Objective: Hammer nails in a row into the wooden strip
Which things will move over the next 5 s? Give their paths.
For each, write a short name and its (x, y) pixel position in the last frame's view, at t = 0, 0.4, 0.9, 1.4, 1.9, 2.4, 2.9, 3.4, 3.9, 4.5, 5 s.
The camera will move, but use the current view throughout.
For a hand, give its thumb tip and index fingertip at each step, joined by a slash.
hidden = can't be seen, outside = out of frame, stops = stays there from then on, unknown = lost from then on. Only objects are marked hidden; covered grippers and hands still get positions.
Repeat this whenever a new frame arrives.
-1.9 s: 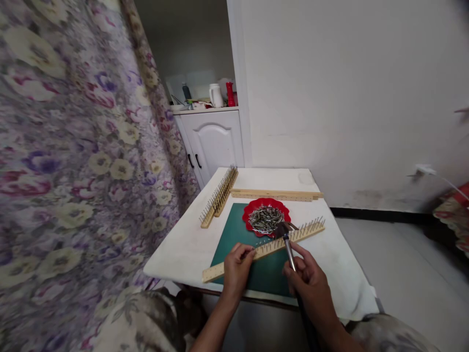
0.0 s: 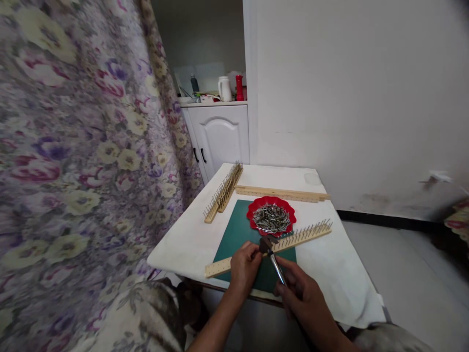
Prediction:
claw hammer with black grip: (278, 271) (298, 259) (297, 258) (298, 259) (299, 259) (296, 262) (295, 264) (292, 265) (276, 264) (267, 264) (269, 263)
steel nail: hidden hidden hidden hidden (262, 222) (255, 245) (256, 246) (257, 246) (258, 249) stops
left hand: (259, 252)/(262, 258) (252, 244)/(256, 248) (261, 225)/(263, 227) (264, 224)/(266, 226) (259, 224)/(263, 226) (254, 244)/(255, 247) (255, 245)/(257, 249) (256, 246)/(257, 248) (257, 248)/(259, 250) (255, 249)/(257, 255) (255, 249)/(256, 254)
right hand: (276, 285)/(273, 260) (293, 265)/(292, 246) (295, 263)/(293, 245) (294, 263)/(292, 245) (296, 262)/(295, 245) (293, 265)/(291, 247) (290, 269)/(290, 249) (288, 271)/(286, 250) (274, 270)/(272, 251) (265, 270)/(264, 250) (266, 269)/(265, 250)

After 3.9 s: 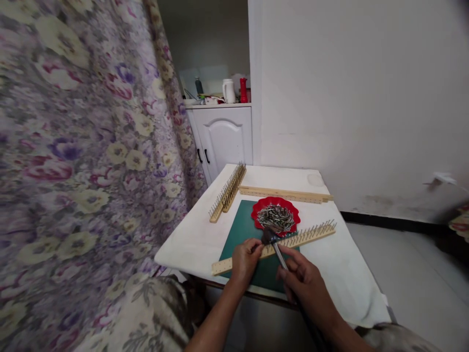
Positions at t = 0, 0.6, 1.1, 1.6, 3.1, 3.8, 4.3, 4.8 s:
claw hammer with black grip: (282, 261) (273, 261) (275, 261) (277, 260) (295, 239) (297, 241) (303, 245) (294, 254)
steel nail: hidden hidden hidden hidden hidden hidden (282, 244) (271, 256)
left hand: (262, 247)/(264, 249) (261, 248)/(262, 253) (260, 248)/(261, 253) (261, 248)/(262, 252) (264, 211)/(263, 213) (258, 214)/(258, 216) (280, 244)/(278, 249) (269, 257)/(271, 261)
right hand: (280, 267)/(278, 249) (271, 267)/(269, 248) (272, 267)/(270, 248) (275, 268)/(273, 248) (293, 245)/(292, 229) (293, 245)/(292, 228) (295, 240)/(298, 224) (289, 256)/(288, 234)

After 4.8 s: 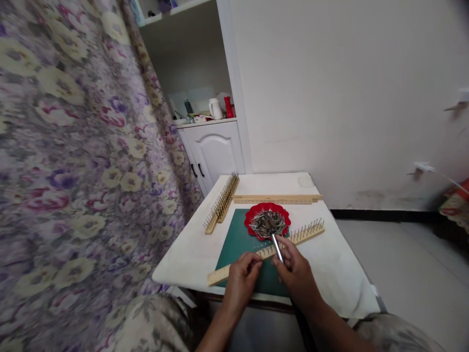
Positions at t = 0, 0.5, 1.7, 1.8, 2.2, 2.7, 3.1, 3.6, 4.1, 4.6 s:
claw hammer with black grip: (280, 256) (283, 256) (270, 271) (270, 271) (269, 273) (285, 253) (282, 251) (283, 249) (282, 251) (284, 247)
left hand: (259, 263)/(262, 267) (254, 256)/(255, 259) (255, 258)/(256, 262) (255, 258)/(256, 263) (254, 258)/(256, 264) (245, 251)/(248, 252) (251, 224)/(254, 225) (254, 223)/(254, 225) (250, 220)/(252, 222) (253, 221)/(257, 223)
right hand: (276, 258)/(275, 238) (277, 256)/(278, 237) (269, 280)/(263, 258) (269, 280)/(263, 258) (269, 280)/(262, 259) (280, 253)/(279, 238) (278, 252)/(277, 237) (278, 251)/(277, 236) (278, 253)/(277, 237) (280, 250)/(280, 234)

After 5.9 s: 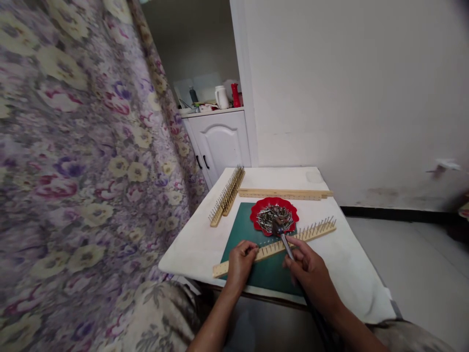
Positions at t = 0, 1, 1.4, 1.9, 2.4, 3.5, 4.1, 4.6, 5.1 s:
claw hammer with black grip: (290, 255) (276, 263) (274, 265) (269, 266) (272, 264) (293, 249) (294, 244) (292, 246) (300, 244)
left hand: (256, 249)/(258, 251) (257, 250)/(259, 255) (256, 250)/(258, 256) (255, 251)/(255, 258) (256, 251)/(257, 256) (250, 244)/(254, 242) (260, 214)/(261, 216) (254, 214)/(256, 217) (267, 237)/(267, 241)
right hand: (285, 257)/(284, 238) (273, 269)/(270, 250) (271, 272)/(266, 252) (268, 274)/(263, 254) (270, 271)/(266, 251) (289, 251)/(287, 235) (291, 246)/(289, 231) (289, 248)/(287, 233) (290, 244)/(295, 225)

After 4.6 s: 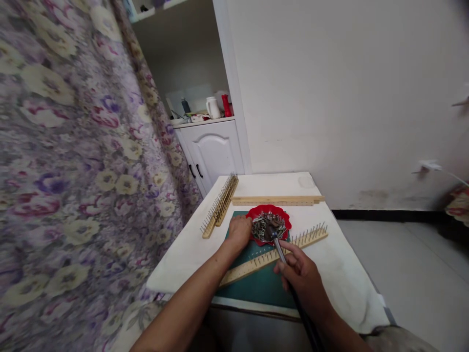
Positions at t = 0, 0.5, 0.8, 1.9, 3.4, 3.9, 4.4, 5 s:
claw hammer with black grip: (282, 258) (290, 255) (287, 263) (280, 268) (264, 285) (272, 274) (271, 276) (263, 283)
steel nail: hidden (262, 252) (270, 268) (249, 267) stops
left hand: (246, 224)/(249, 227) (257, 249)/(258, 254) (269, 273)/(270, 279) (249, 265)/(250, 269) (248, 269)/(252, 272) (250, 268)/(253, 269) (251, 266)/(253, 270) (248, 267)/(250, 273)
right hand: (279, 260)/(278, 244) (280, 256)/(285, 235) (278, 263)/(281, 241) (275, 272)/(274, 251) (263, 296)/(257, 273) (268, 282)/(267, 261) (269, 283)/(266, 262) (263, 296)/(257, 273)

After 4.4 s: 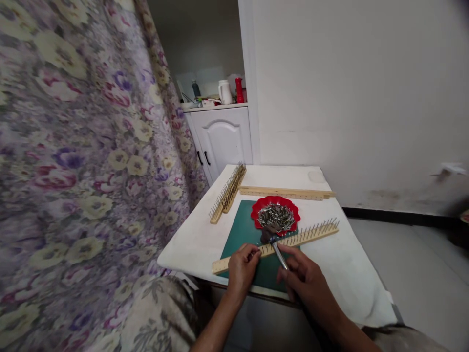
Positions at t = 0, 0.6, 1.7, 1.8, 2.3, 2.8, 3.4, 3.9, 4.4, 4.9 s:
claw hammer with black grip: (282, 261) (273, 268) (298, 241) (298, 242) (297, 245) (296, 251) (295, 254) (289, 255) (288, 257) (282, 260)
steel nail: hidden hidden hidden hidden hidden (282, 260) (282, 262) (252, 250) stops
left hand: (259, 252)/(261, 255) (256, 252)/(258, 258) (260, 220)/(262, 222) (261, 220)/(262, 222) (261, 220)/(263, 222) (275, 261)/(276, 268) (280, 262)/(276, 259) (252, 248)/(250, 248) (252, 248)/(252, 252) (253, 248)/(254, 251)
right hand: (281, 267)/(277, 248) (274, 279)/(267, 258) (294, 244)/(293, 230) (295, 243)/(293, 230) (291, 246)/(292, 230) (288, 253)/(291, 235) (287, 257)/(289, 237) (284, 257)/(285, 241) (282, 258)/(283, 241) (278, 265)/(276, 247)

